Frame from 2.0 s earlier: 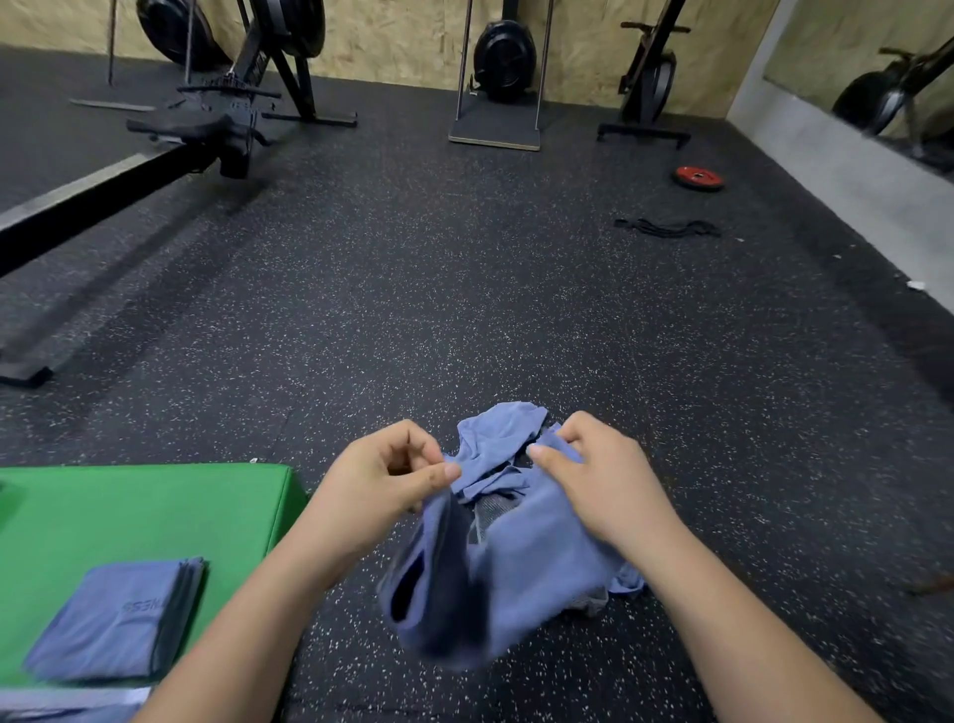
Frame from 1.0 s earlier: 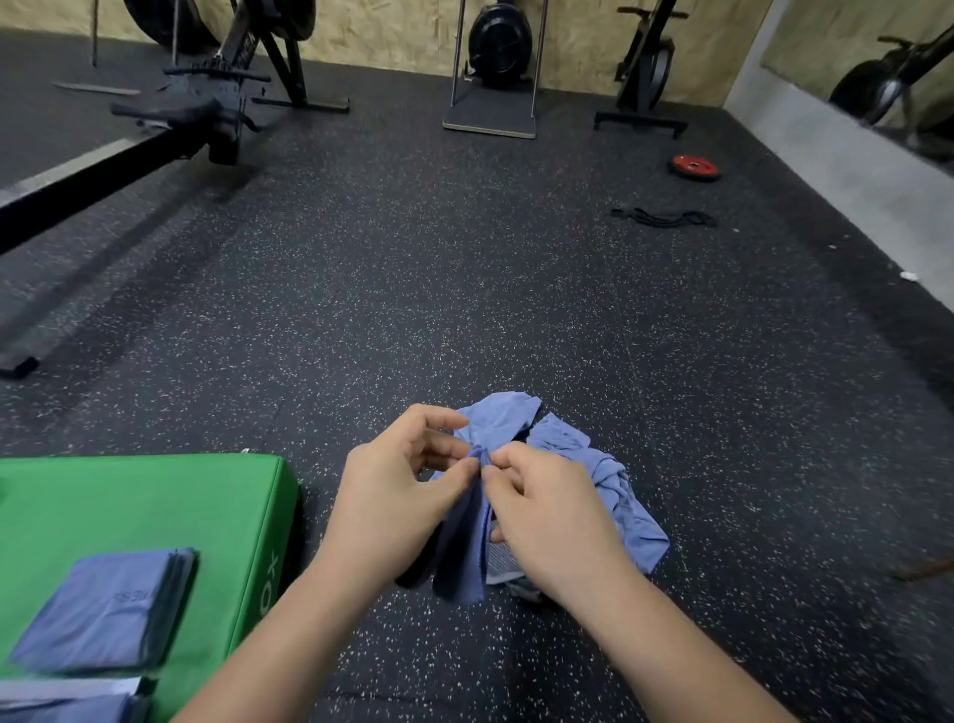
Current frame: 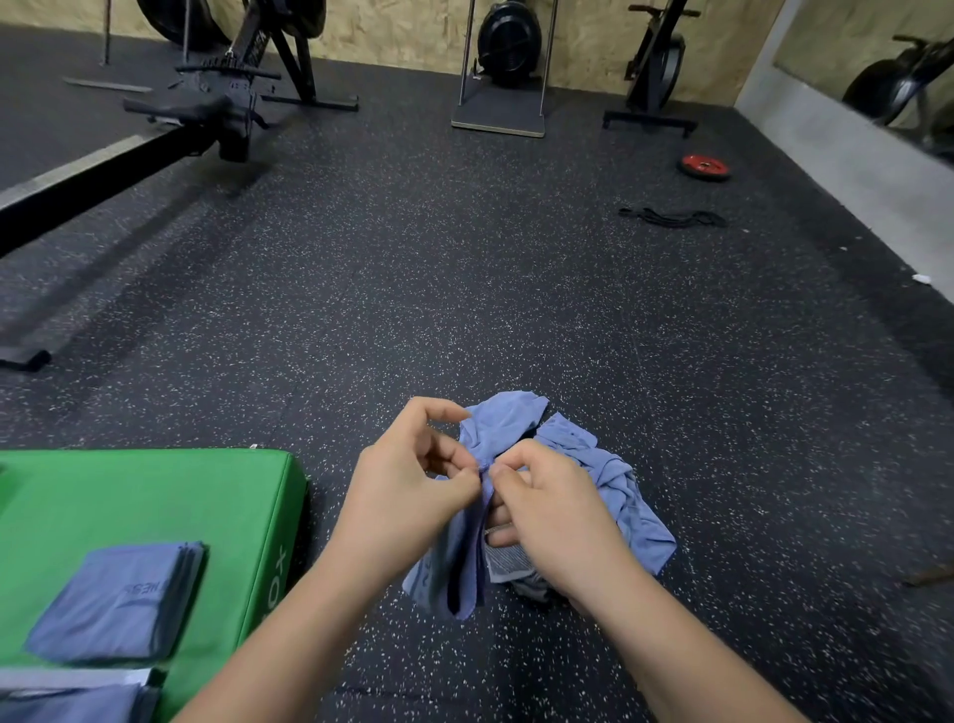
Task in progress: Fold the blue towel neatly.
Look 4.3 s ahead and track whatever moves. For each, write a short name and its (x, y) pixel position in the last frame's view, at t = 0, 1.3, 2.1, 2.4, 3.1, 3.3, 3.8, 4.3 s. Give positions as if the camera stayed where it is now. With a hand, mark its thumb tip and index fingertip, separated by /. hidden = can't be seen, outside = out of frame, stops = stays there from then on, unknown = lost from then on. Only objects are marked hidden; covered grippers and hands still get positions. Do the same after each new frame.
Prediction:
blue towel: (455, 555) (499, 449) (465, 470) (460, 506) (489, 506) (504, 460) (506, 424) (499, 432)
left hand: (469, 478)/(468, 422) (478, 484)/(493, 451) (420, 437)/(414, 433) (435, 448)/(432, 442) (473, 494)/(457, 460) (450, 496)/(432, 479) (379, 413)/(369, 419) (330, 363)/(344, 379)
right hand: (494, 468)/(488, 485) (554, 413)/(546, 378) (520, 422)/(522, 427) (492, 456)/(507, 435) (479, 434)/(477, 439) (526, 395)/(527, 402) (639, 343)/(641, 358) (631, 352)/(634, 379)

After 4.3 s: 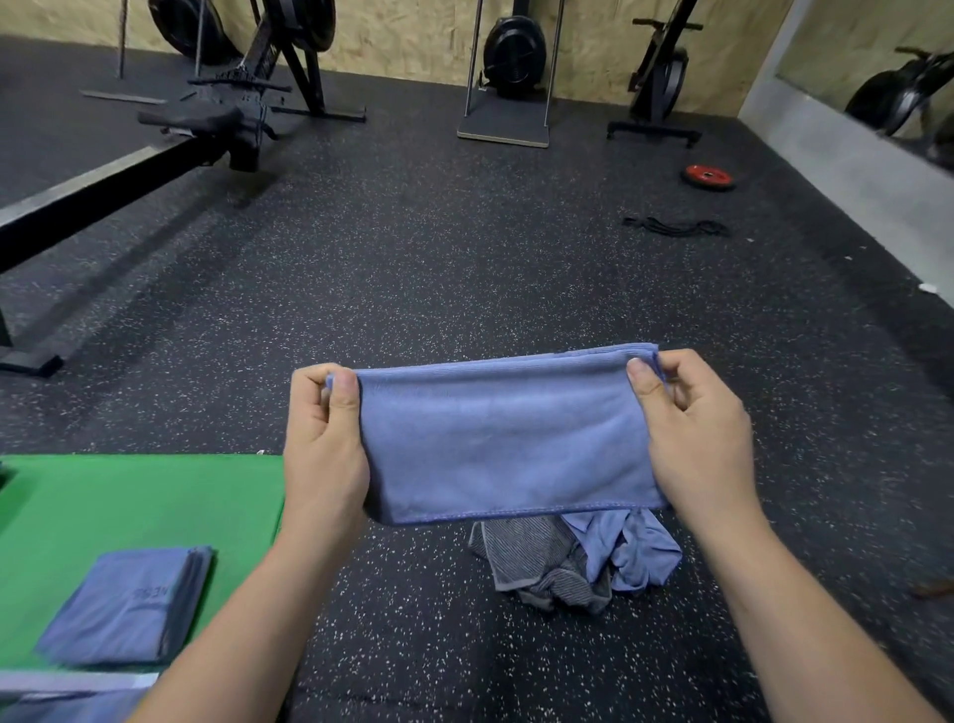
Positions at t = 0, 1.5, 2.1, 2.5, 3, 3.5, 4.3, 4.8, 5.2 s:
blue towel: (507, 440) (472, 530) (482, 525) (505, 485) (505, 458) (584, 445) (519, 482) (524, 476) (538, 455)
left hand: (343, 371)/(356, 387) (479, 441)/(479, 428) (473, 472)/(495, 446) (478, 503)/(453, 490) (486, 507)/(467, 413) (488, 480)/(474, 437) (480, 484)/(489, 469) (466, 446)/(438, 432) (442, 431)/(425, 420)
right hand: (637, 362)/(640, 389) (491, 451)/(471, 445) (488, 500)/(497, 423) (523, 436)/(543, 447) (539, 396)/(555, 423) (609, 373)/(627, 415) (578, 390)/(557, 423) (545, 425)/(553, 431) (560, 404)/(580, 420)

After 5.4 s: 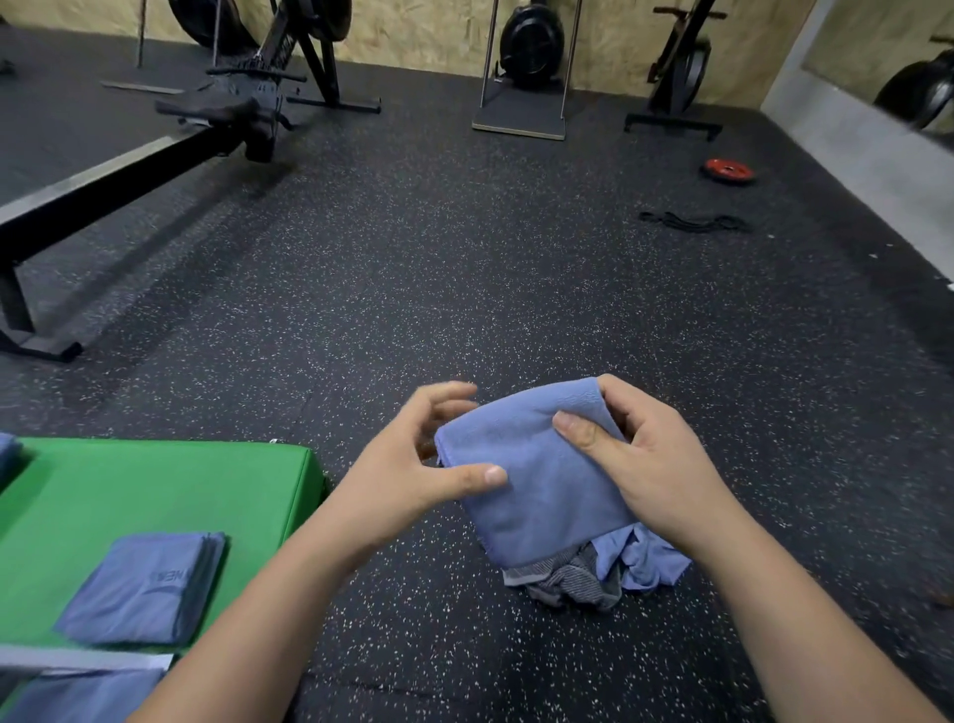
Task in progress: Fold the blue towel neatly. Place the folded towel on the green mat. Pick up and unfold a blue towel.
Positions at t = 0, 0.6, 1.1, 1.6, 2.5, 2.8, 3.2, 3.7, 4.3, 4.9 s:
blue towel: (540, 474) (429, 510) (274, 566) (165, 589) (165, 576) stops
blue towel: (638, 555) (638, 555) (638, 555) (638, 555) (638, 555) (638, 555) (638, 555) (698, 423) (722, 450) (629, 458)
left hand: (502, 477)/(476, 398) (379, 483)/(375, 477) (175, 548)/(178, 526) (70, 565)/(39, 528) (432, 501)/(426, 492) (523, 499)/(521, 491) (591, 526)/(597, 516) (589, 521)/(594, 511) (607, 502)/(604, 467) (582, 421)/(592, 423)
right hand: (559, 415)/(567, 423) (448, 520)/(451, 479) (264, 576)/(270, 565) (167, 572)/(181, 565) (532, 553)/(534, 557) (597, 551)/(604, 559) (587, 543)/(585, 521) (593, 526)/(585, 517) (615, 488)/(604, 466) (661, 388)/(664, 390)

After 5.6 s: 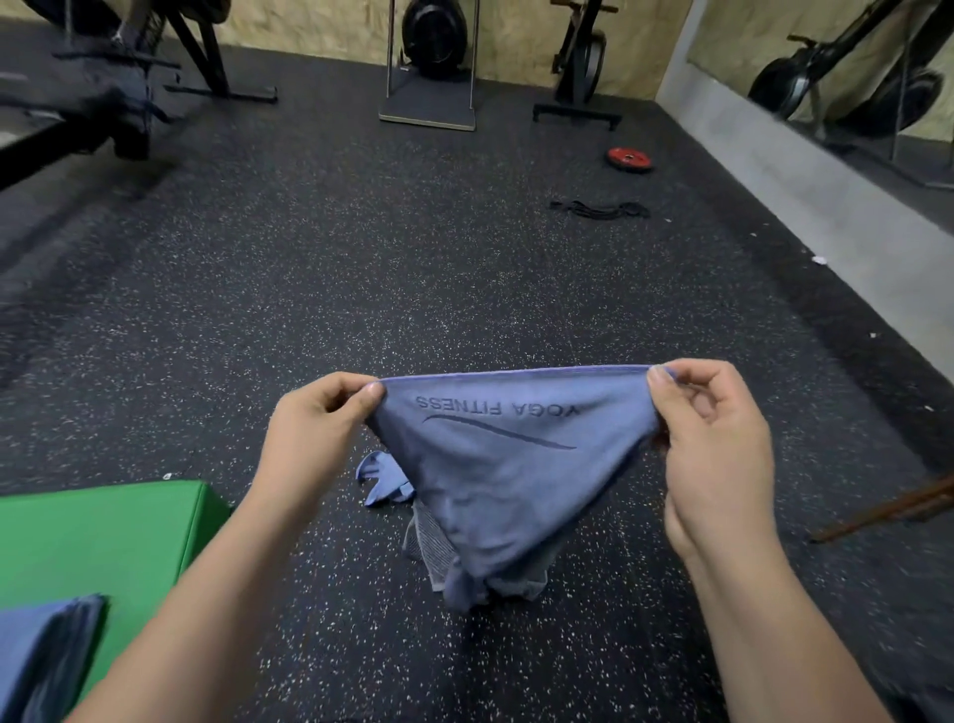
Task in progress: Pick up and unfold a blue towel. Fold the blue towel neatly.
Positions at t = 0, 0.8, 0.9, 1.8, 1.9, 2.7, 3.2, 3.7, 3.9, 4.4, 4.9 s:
blue towel: (499, 462) (456, 517) (458, 508) (436, 515) (435, 502) (440, 458) (412, 459) (419, 444) (443, 459) (447, 446) (429, 498)
left hand: (375, 389)/(382, 394) (468, 402)/(487, 398) (465, 402)/(478, 398) (452, 411)/(470, 391) (457, 407)/(472, 389) (395, 373)/(407, 356) (374, 361)/(385, 348) (353, 355)/(358, 342) (358, 357)/(361, 344) (378, 358)/(381, 347) (463, 418)/(468, 410)
right hand: (659, 370)/(661, 375) (501, 405)/(494, 411) (502, 406)/(499, 416) (488, 420)/(462, 405) (483, 423)/(481, 395) (518, 397)/(516, 401) (456, 470)/(470, 444) (486, 417)/(510, 440) (508, 399)/(513, 381) (562, 374)/(545, 377) (461, 430)/(466, 382)

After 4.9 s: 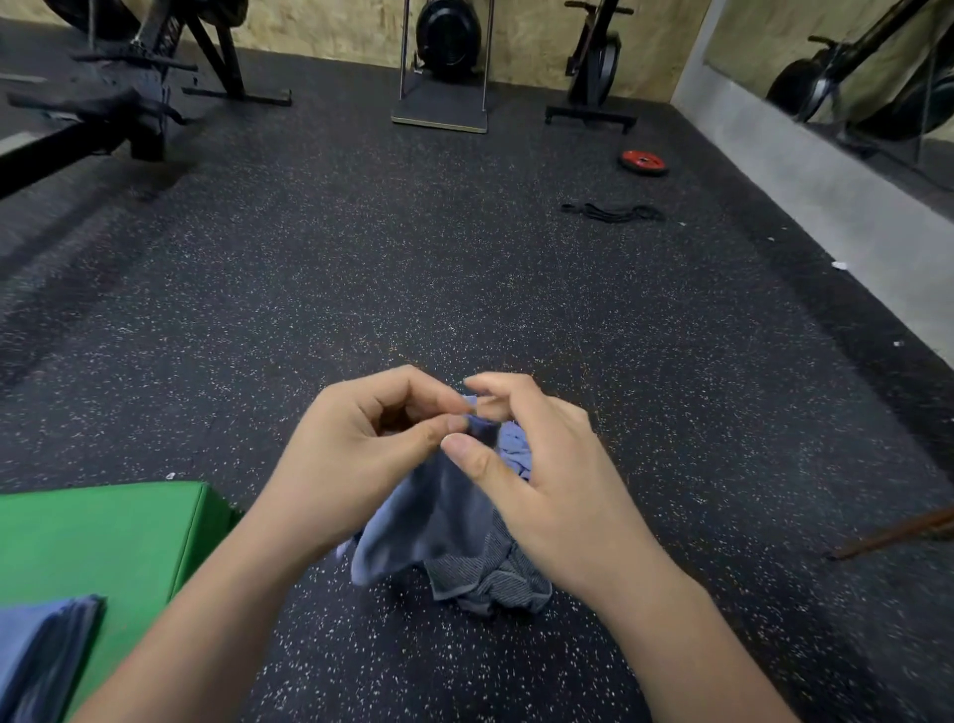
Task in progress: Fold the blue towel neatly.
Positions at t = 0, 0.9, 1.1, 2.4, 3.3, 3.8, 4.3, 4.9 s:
blue towel: (429, 507) (522, 490) (514, 450) (486, 537) (487, 478) (496, 433) (494, 439) (512, 602)
left hand: (461, 428)/(466, 420) (467, 458)/(469, 458) (438, 447)/(429, 438) (460, 484)/(462, 488) (467, 508)/(448, 511) (398, 466)/(385, 480) (376, 433)/(378, 449) (473, 500)/(456, 510)
right hand: (457, 442)/(465, 389) (578, 361)/(588, 387) (620, 341)/(623, 367) (468, 469)/(466, 439) (525, 426)/(534, 443) (611, 368)/(609, 393) (592, 389)/(598, 412) (484, 510)/(459, 487)

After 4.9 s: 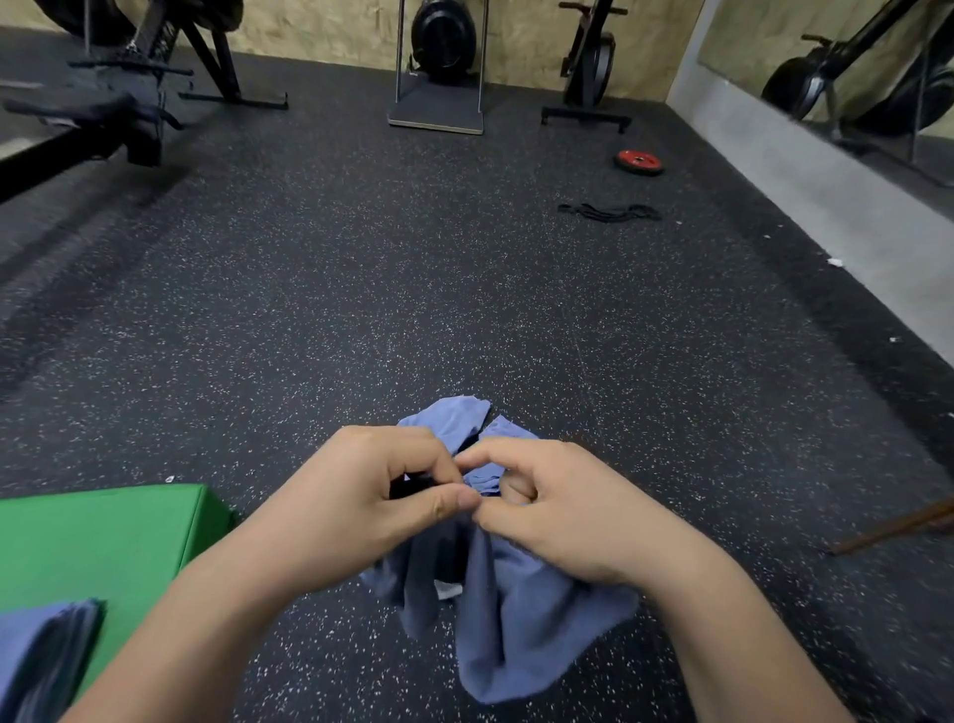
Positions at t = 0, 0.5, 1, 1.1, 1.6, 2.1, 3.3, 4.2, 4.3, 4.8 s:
blue towel: (507, 596) (472, 510) (466, 463) (464, 460) (484, 461) (454, 529) (462, 538) (456, 527) (455, 526) (458, 471)
left hand: (467, 496)/(451, 506) (422, 491)/(400, 499) (368, 422)/(360, 434) (357, 423)/(352, 419) (361, 415)/(354, 417) (383, 405)/(339, 398) (455, 449)/(452, 414) (445, 458)/(471, 432) (444, 454)/(465, 435) (489, 469)/(441, 433)
right hand: (479, 506)/(453, 484) (506, 468)/(517, 476) (541, 436)/(544, 439) (541, 433)/(544, 435) (551, 417)/(555, 434) (523, 426)/(512, 396) (481, 444)/(476, 437) (486, 453)/(469, 424) (481, 447)/(464, 429) (482, 418)/(482, 437)

